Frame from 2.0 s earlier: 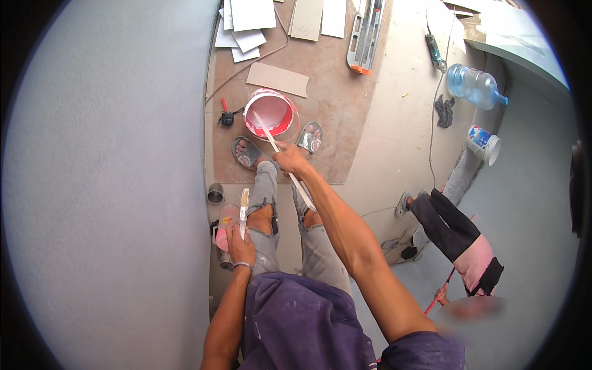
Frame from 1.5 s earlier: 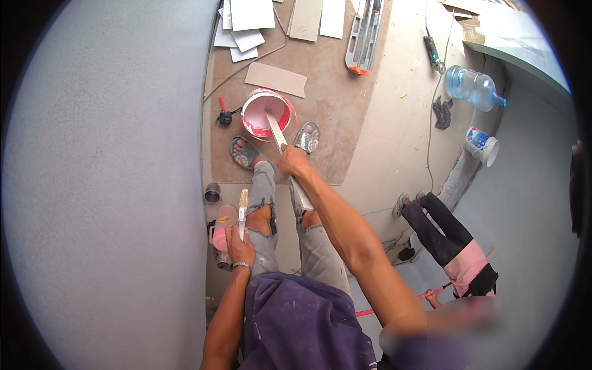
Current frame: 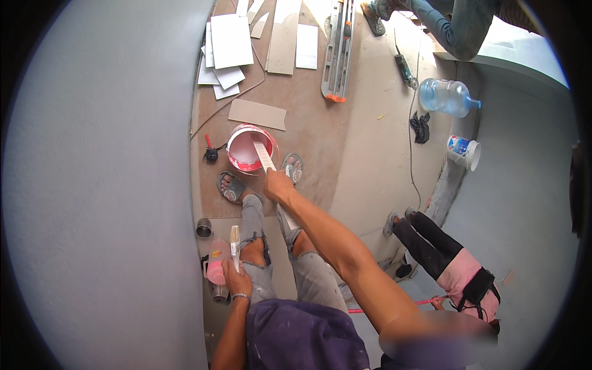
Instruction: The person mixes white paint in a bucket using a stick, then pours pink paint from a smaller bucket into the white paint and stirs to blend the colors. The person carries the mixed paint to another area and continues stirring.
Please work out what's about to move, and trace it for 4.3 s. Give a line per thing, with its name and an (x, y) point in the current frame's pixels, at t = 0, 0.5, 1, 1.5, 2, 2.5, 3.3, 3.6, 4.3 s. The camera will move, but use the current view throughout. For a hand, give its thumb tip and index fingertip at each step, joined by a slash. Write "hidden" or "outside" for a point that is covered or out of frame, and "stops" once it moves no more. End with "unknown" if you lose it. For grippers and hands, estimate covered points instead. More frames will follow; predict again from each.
long narrow stirring stick: (274, 183) (257, 183) (262, 193) (272, 172) (267, 187) (268, 180) (268, 173) (264, 187) (262, 187)
white-handled paintbrush: (235, 248) (230, 247) (226, 246) (230, 246) (228, 243) (218, 223) (226, 178) (230, 189) (224, 201)
left hand: (240, 265)/(235, 261) (236, 266)/(233, 263) (232, 265)/(223, 256) (236, 266)/(232, 261) (234, 263)/(226, 256) (224, 249)/(223, 242) (225, 209)/(224, 204) (230, 218)/(228, 212) (223, 225)/(219, 219)
right hand: (267, 184)/(271, 175) (252, 187)/(256, 182) (255, 195)/(259, 193) (262, 167)/(267, 167) (259, 181)/(256, 183) (271, 170)/(270, 174) (268, 160)/(267, 166) (260, 179)/(257, 178) (258, 178)/(256, 176)

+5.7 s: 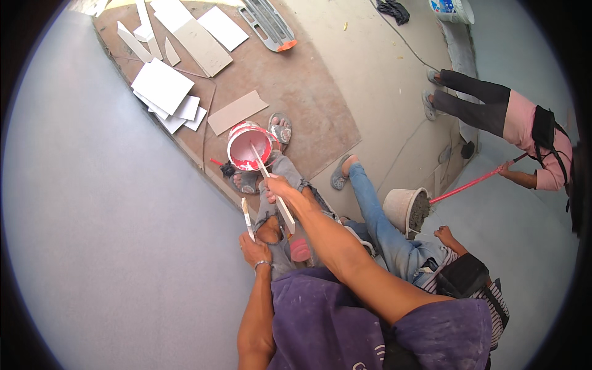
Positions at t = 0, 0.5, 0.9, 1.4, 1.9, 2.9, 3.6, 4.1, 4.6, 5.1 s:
long narrow stirring stick: (273, 188) (267, 192) (269, 184) (265, 189) (277, 178) (273, 185) (272, 184) (277, 183) (277, 178) (273, 174)
right hand: (265, 182)/(261, 179) (262, 187)/(260, 187) (262, 179)/(262, 169) (256, 187)/(255, 187) (270, 179)/(272, 166) (267, 188)/(267, 180) (265, 186)/(264, 180) (270, 187)/(270, 172) (273, 184)/(270, 168) (266, 180)/(259, 169)

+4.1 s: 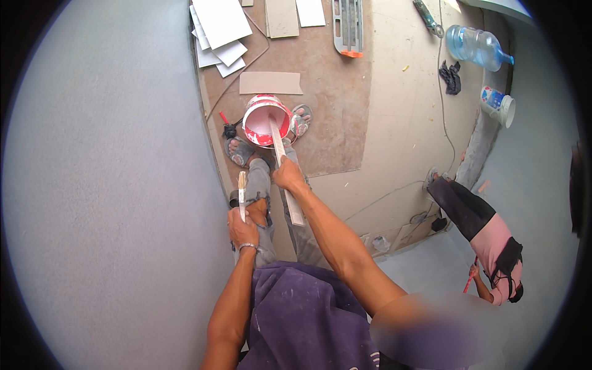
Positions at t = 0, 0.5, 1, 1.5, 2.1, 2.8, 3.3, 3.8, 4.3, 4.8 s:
long narrow stirring stick: (286, 170) (290, 166) (291, 160) (284, 155) (286, 163) (293, 161) (284, 158) (290, 163) (290, 153) (291, 161)
right hand: (279, 170)/(284, 156) (284, 170)/(287, 152) (283, 163)/(278, 148) (277, 153)/(273, 148) (279, 161)/(276, 150) (287, 159)/(289, 146) (274, 156)/(269, 145) (282, 163)/(284, 153) (282, 151)/(286, 141) (282, 161)/(286, 156)

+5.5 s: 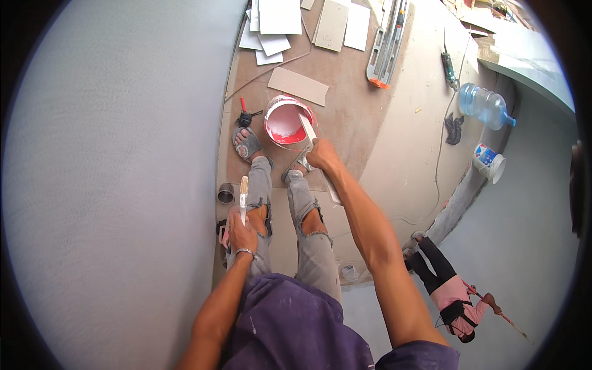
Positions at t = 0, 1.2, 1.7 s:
long narrow stirring stick: (318, 155) (310, 143) (319, 138)
white-handled paintbrush: (243, 200) (255, 199) (257, 151)
left hand: (247, 219)/(243, 218) (263, 218)/(256, 212) (271, 169)/(267, 166)
right hand: (310, 153)/(314, 147) (299, 127)/(294, 122) (319, 145)/(297, 121)

